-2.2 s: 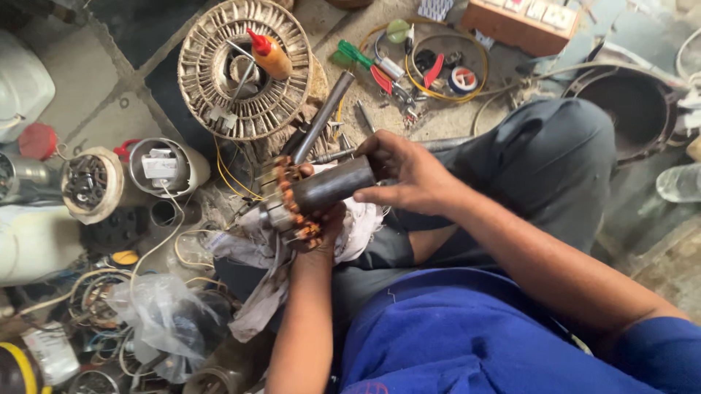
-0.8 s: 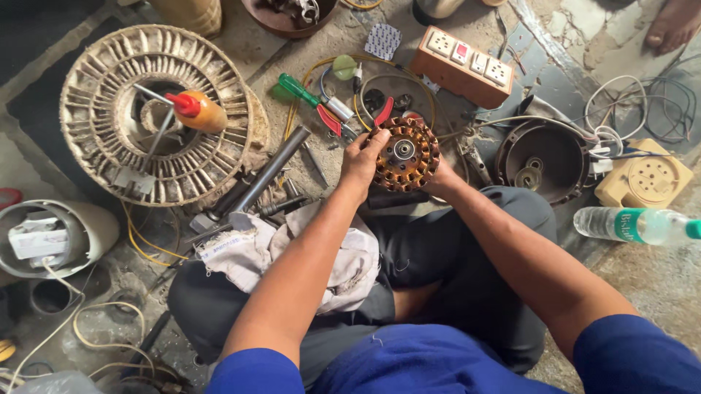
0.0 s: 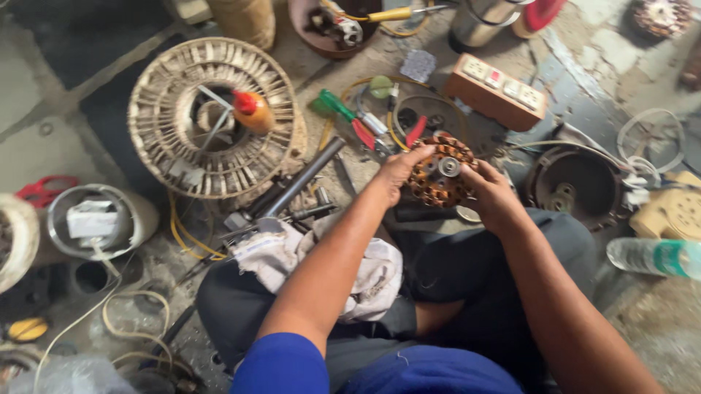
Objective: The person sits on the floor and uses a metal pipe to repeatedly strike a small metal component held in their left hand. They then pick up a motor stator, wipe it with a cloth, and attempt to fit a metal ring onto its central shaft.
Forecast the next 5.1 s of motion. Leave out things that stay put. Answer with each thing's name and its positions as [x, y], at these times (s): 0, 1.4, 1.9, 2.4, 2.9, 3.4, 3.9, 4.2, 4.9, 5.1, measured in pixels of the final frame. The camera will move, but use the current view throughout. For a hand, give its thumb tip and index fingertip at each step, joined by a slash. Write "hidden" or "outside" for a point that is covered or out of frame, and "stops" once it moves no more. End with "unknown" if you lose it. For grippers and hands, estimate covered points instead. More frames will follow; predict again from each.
copper-wound motor stator with shaft: [441, 172] [478, 152] [460, 155] [444, 163] [443, 170] [442, 168] [445, 169] [445, 167] stops
hammer with steel pipe handle: [294, 188] [274, 223] [225, 273] [482, 150] [477, 143] [476, 143] [475, 143] [474, 145] [524, 197] [481, 190]
left hand: [429, 147]/[435, 150] [453, 126]/[429, 127] [431, 139]/[423, 128] [414, 135]/[433, 142] [415, 144]/[433, 155] [413, 143]/[434, 153] [418, 132]/[435, 140] [419, 131]/[420, 146] [427, 143]/[422, 138] [430, 142]/[424, 138]
right hand: [465, 167]/[459, 161] [346, 192]/[329, 185] [342, 274]/[326, 248] [468, 196]/[482, 188] [455, 171]/[461, 169] [455, 171]/[461, 174] [457, 171]/[464, 174] [457, 169]/[464, 176] [512, 232]/[507, 249] [491, 219]/[493, 239]

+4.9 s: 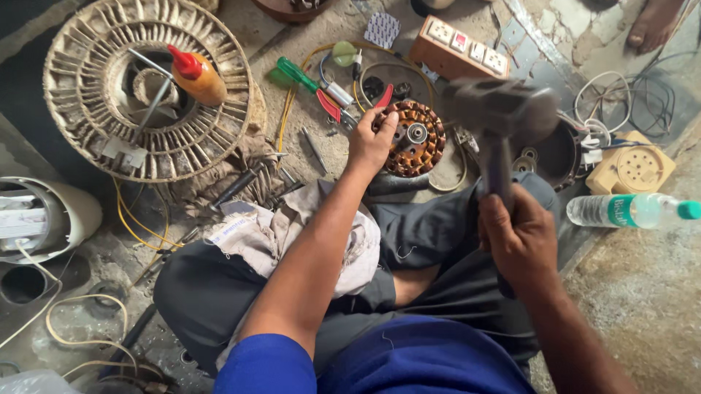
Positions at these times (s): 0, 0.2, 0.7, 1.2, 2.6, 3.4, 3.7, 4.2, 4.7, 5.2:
copper-wound motor stator with shaft: [410, 138] [408, 138] [411, 137] [414, 137] [417, 139] [417, 138] [415, 141] [407, 128] [299, 151] [307, 175]
hammer with steel pipe handle: [497, 159] [454, 155] [454, 157] [457, 153] [555, 128] [493, 138] [569, 126] [549, 172] [486, 135] [532, 181]
left hand: [394, 115]/[388, 111] [397, 114]/[391, 110] [399, 113]/[394, 108] [402, 113]/[396, 108] [405, 114]/[398, 110] [405, 115]/[397, 109] [402, 115]/[399, 111] [384, 92]/[397, 92] [308, 135]/[328, 116] [307, 165]/[328, 133]
right hand: [483, 198]/[478, 215] [461, 187]/[464, 207] [460, 186]/[462, 205] [464, 185]/[468, 202] [505, 184]/[501, 199] [497, 176]/[493, 193] [549, 178]/[541, 196] [541, 189]/[568, 182] [489, 152]/[508, 136] [407, 164]/[401, 120]

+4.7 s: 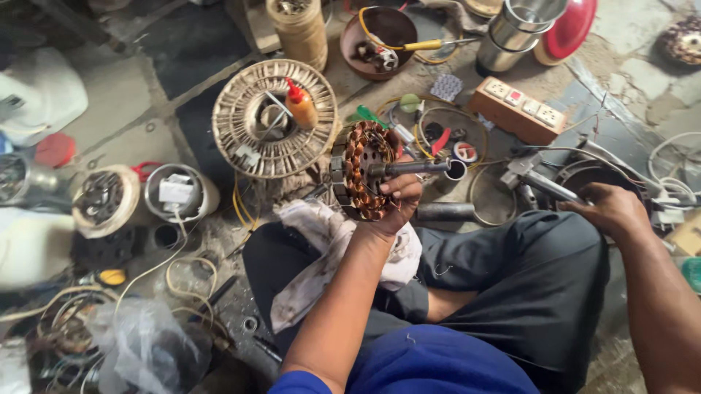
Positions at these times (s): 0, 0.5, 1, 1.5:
copper-wound motor stator with shaft: [365, 171] [367, 189] [366, 202] [379, 195]
hammer with steel pipe handle: [553, 188] [573, 217] stops
left hand: [373, 159]/[391, 146] [369, 181]/[388, 158] [352, 212]/[367, 197] [361, 204]/[371, 188]
right hand: [557, 206]/[581, 193] [454, 192]/[452, 155] [350, 155]/[378, 160] [363, 131]/[393, 143]

